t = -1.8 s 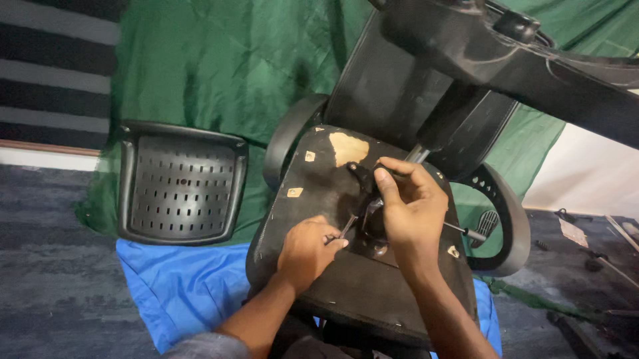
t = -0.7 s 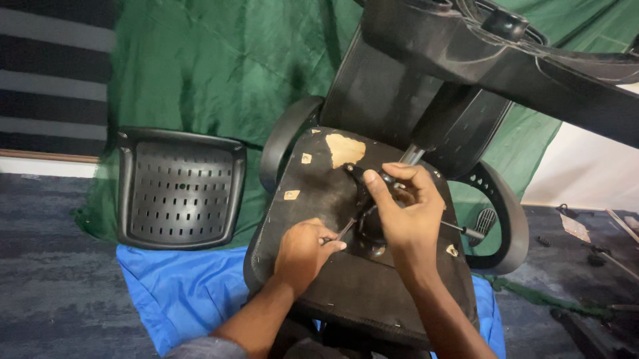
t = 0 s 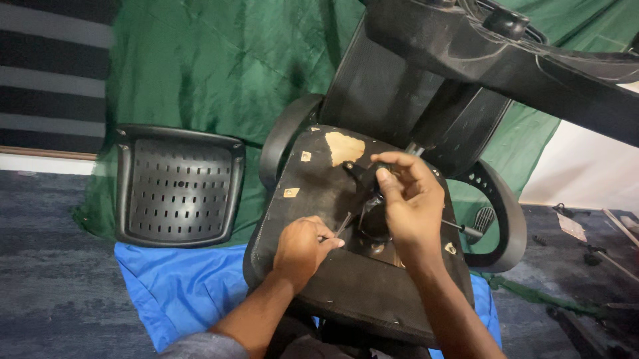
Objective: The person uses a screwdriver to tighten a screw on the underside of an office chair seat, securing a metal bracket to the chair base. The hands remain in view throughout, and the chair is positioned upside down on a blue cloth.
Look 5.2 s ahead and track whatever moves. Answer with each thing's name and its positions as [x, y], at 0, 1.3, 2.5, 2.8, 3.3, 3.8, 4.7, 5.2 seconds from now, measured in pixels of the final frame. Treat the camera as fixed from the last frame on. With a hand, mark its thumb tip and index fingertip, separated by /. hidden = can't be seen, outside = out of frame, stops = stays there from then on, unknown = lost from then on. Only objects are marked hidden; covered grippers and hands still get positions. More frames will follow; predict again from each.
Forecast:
black-handled screwdriver: [357, 205] [356, 214] [359, 213] [361, 209] [357, 208] [356, 208] [358, 219] [359, 212]
right hand: [382, 174]/[380, 161] [377, 179]/[378, 170] [377, 176]/[385, 170] [385, 173]/[383, 163] [374, 177]/[379, 166] [369, 175]/[368, 165] [388, 174]/[400, 168] [378, 176]/[383, 169]

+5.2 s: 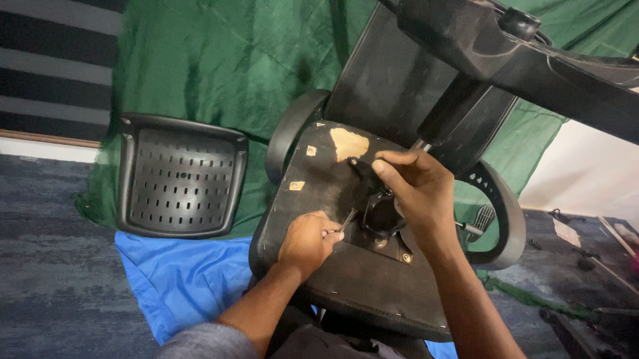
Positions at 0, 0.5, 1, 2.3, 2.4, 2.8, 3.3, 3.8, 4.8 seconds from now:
black-handled screwdriver: [359, 204] [355, 201] [357, 199] [358, 199] [357, 196] [370, 206] [405, 218] [418, 225] [432, 227]
left hand: [339, 236]/[341, 231] [340, 234]/[337, 231] [338, 233]/[337, 230] [344, 230]/[337, 227] [343, 229]/[336, 228] [358, 240]/[350, 240] [385, 250]/[379, 246] [397, 249]/[392, 249] [416, 253]/[410, 257]
right hand: [380, 169]/[385, 162] [372, 167]/[367, 163] [376, 167]/[374, 156] [372, 164]/[381, 158] [374, 165]/[376, 154] [385, 169]/[395, 166] [437, 186]/[438, 183] [459, 183]/[456, 179] [466, 187]/[474, 181]

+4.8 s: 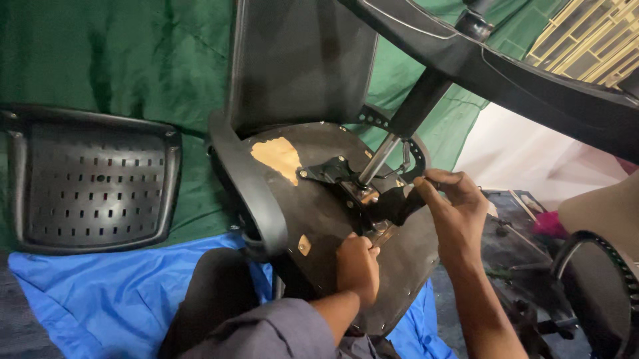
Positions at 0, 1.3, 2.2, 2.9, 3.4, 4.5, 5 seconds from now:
black-handled screwdriver: [390, 221] [328, 207] [322, 213] [322, 210] [324, 206] [321, 209] [325, 212]
left hand: [377, 247]/[371, 251] [298, 247]/[300, 239] [296, 257]/[295, 244] [301, 257]/[308, 227] [296, 254]/[292, 237] [294, 254]/[291, 238] [293, 251]/[295, 244]
right hand: [420, 183]/[427, 177] [343, 171]/[355, 165] [339, 193]/[339, 181] [337, 186]/[334, 176] [344, 179]/[343, 169] [334, 182]/[342, 176] [344, 188]/[350, 180]

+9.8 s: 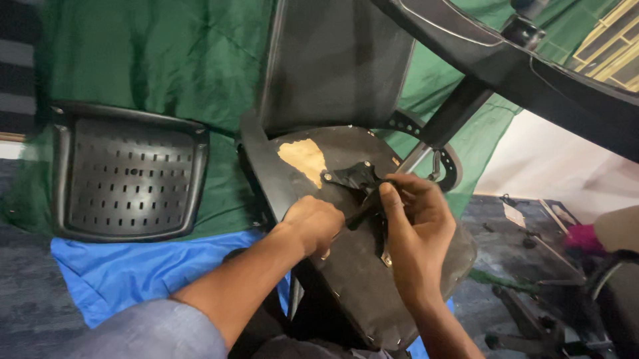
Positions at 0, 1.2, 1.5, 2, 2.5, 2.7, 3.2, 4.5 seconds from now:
right hand: [388, 190]/[393, 181] [390, 183]/[392, 175] [388, 187]/[393, 180] [389, 182]/[393, 182] [390, 178]/[395, 178] [393, 177]/[399, 167] [394, 176]/[396, 169] [385, 178]/[390, 174]

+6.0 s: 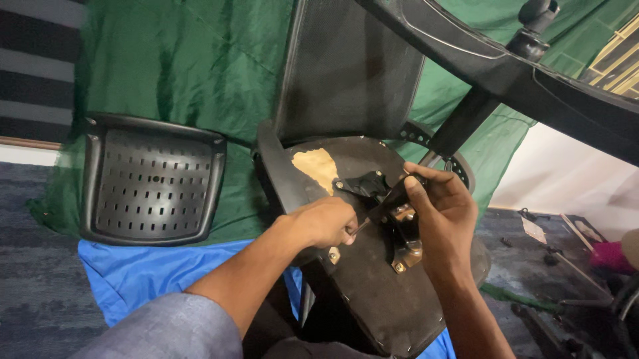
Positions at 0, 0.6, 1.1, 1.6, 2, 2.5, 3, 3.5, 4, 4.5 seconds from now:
black-handled screwdriver: [380, 209] [376, 213] [375, 218] [371, 216] [376, 216] [367, 217] [369, 217] [369, 217] [370, 226] [372, 227]
left hand: [349, 244]/[351, 237] [341, 250]/[348, 249] [332, 260]/[336, 250] [333, 256]/[336, 250] [332, 259]/[333, 247] [329, 256]/[332, 247] [333, 259]/[333, 246] [335, 259]/[336, 252] [338, 253]/[340, 255] [342, 250]/[342, 250]
right hand: [411, 182]/[413, 172] [395, 186]/[405, 179] [401, 188]/[405, 187] [394, 190]/[400, 187] [402, 189]/[403, 193] [392, 200]/[392, 194] [391, 199]/[394, 190] [389, 195]/[394, 192] [390, 198]/[403, 195] [391, 198]/[399, 199]

